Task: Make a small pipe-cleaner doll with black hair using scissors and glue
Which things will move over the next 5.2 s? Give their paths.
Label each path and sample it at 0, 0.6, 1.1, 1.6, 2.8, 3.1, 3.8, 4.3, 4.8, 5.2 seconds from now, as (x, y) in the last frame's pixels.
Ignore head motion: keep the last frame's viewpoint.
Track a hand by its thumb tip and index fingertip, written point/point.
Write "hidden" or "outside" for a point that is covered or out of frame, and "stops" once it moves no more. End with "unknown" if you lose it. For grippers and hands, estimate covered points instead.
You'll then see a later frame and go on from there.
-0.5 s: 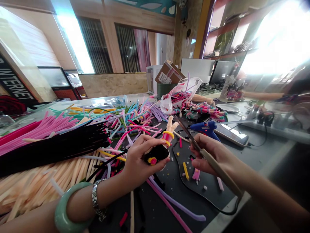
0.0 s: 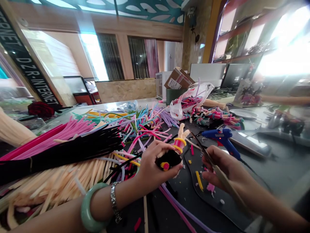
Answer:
black-haired pipe-cleaner doll: (175, 150) (174, 147) (174, 150) (173, 146) (169, 140) (171, 141) (178, 145) (177, 144) (180, 147) (181, 148)
large metal scissors: (209, 161) (194, 193) (191, 193) (193, 192) (213, 159) (214, 164) (215, 176) (212, 173) (214, 176) (215, 176)
left hand: (180, 164)/(175, 151) (178, 162)/(173, 149) (178, 164)/(174, 150) (175, 159)/(171, 146) (169, 148)/(159, 142) (172, 150)/(164, 142) (177, 155)/(167, 146) (173, 149)/(165, 143) (171, 146)/(166, 143) (172, 146)/(168, 144)
right hand: (198, 172)/(206, 167) (208, 185)/(200, 181) (207, 183)/(200, 182) (205, 185)/(201, 183) (210, 171)/(213, 171) unknown

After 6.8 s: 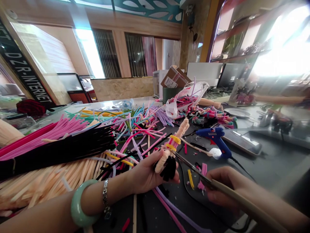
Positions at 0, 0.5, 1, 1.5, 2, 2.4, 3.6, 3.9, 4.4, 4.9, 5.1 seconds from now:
left hand: (164, 148)/(175, 163) (160, 143)/(175, 160) (163, 148)/(172, 161) (162, 151)/(172, 158) (163, 150)/(173, 161) (165, 153)/(173, 162) (162, 150)/(173, 162) (161, 149)/(174, 161) (163, 150)/(175, 162) stops
right hand: (201, 196)/(204, 186) (224, 217)/(203, 185) (226, 211)/(201, 187) (219, 201)/(203, 190) (224, 202)/(201, 187) (223, 208)/(205, 189) (220, 178)/(217, 199) (213, 213)/(214, 190) (230, 212)/(210, 191) (215, 195)/(215, 198) (218, 186)/(217, 204)

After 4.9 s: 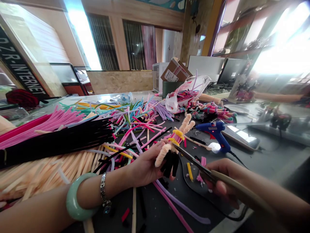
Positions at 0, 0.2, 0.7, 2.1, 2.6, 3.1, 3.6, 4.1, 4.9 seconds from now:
black-haired pipe-cleaner doll: (173, 143) (173, 143) (172, 142) (174, 144) (175, 145) stops
large metal scissors: (206, 171) (206, 170) (205, 171) (207, 173) (210, 175) stops
left hand: (166, 145)/(172, 153) (166, 144)/(170, 154) (164, 142)/(169, 146) (165, 144)/(174, 161) (169, 147)/(170, 147) (173, 154)/(171, 149) stops
right hand: (216, 187)/(213, 190) (219, 178)/(216, 195) (219, 193)/(211, 188) (231, 200)/(208, 190) (234, 199)/(211, 191) (240, 203)/(211, 194) (226, 191)/(222, 194) (221, 184)/(216, 193) (222, 183)/(218, 198)

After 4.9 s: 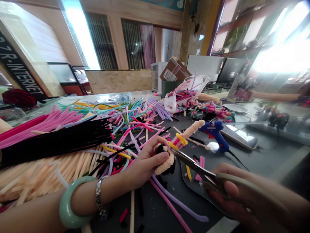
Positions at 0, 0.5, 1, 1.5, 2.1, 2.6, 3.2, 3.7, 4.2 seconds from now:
large metal scissors: (207, 175) (206, 177) (207, 179) (208, 182) (206, 178) stops
left hand: (171, 153)/(168, 148) (170, 153)/(168, 148) (173, 158)/(169, 150) (174, 163)/(169, 154) (172, 161)/(168, 151) (173, 160)/(168, 150) (173, 161)/(168, 151) stops
right hand: (220, 183)/(216, 197) (224, 194)/(217, 196) (238, 203)/(210, 195) (225, 206)/(207, 195) (216, 194)/(221, 199) (218, 187)/(227, 200) (224, 201)/(217, 197) (232, 225)/(212, 195) (220, 214)/(203, 191)

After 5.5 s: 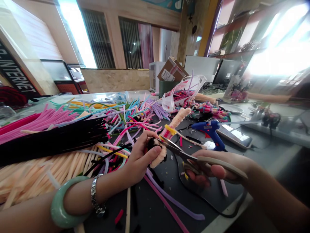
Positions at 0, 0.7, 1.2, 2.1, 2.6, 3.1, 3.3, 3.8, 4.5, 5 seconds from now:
black-haired pipe-cleaner doll: (163, 139) (163, 140) (163, 140) (163, 141) (163, 139) (158, 134) stops
large metal scissors: (186, 157) (189, 159) (189, 158) (190, 159) (191, 160) (192, 156) stops
left hand: (161, 146)/(159, 140) (161, 146)/(159, 143) (160, 147)/(160, 144) (159, 148)/(158, 143) (158, 145)/(158, 141) (154, 136)/(153, 136) (152, 135)/(152, 136) (153, 136)/(159, 146) (157, 145)/(162, 141) (153, 141)/(165, 145)
right hand: (220, 172)/(195, 180) (222, 176)/(199, 180) (218, 172)/(198, 181) (206, 172)/(203, 181) (223, 181)/(199, 179) unknown

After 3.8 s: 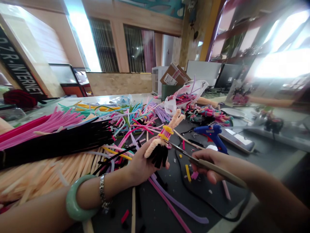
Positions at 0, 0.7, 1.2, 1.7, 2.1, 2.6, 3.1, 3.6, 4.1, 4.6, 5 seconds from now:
black-haired pipe-cleaner doll: (163, 138) (160, 139) (162, 139) (161, 142) (160, 142) (161, 143) (162, 145) (163, 144) (162, 144) (164, 146) (165, 148)
large metal scissors: (195, 159) (191, 158) (193, 158) (189, 144) (188, 143) (188, 147) stops
left hand: (158, 140)/(164, 149) (161, 148)/(166, 144) (158, 144)/(169, 149) (156, 144)/(168, 151) (154, 144)/(168, 150) (156, 148)/(170, 153) (156, 149)/(172, 154) (158, 148)/(171, 155) (157, 146)/(171, 153) (159, 149)/(173, 156) (159, 151)/(175, 158)
right hand: (211, 186)/(197, 174) (193, 179)/(196, 175) (192, 174)/(198, 173) (196, 153)/(200, 145) (194, 145)/(201, 142) (194, 152)/(201, 148) (197, 154)/(202, 149) (195, 155)/(198, 151) (196, 150)/(199, 150) (196, 149)/(199, 150) (196, 151)/(202, 151)

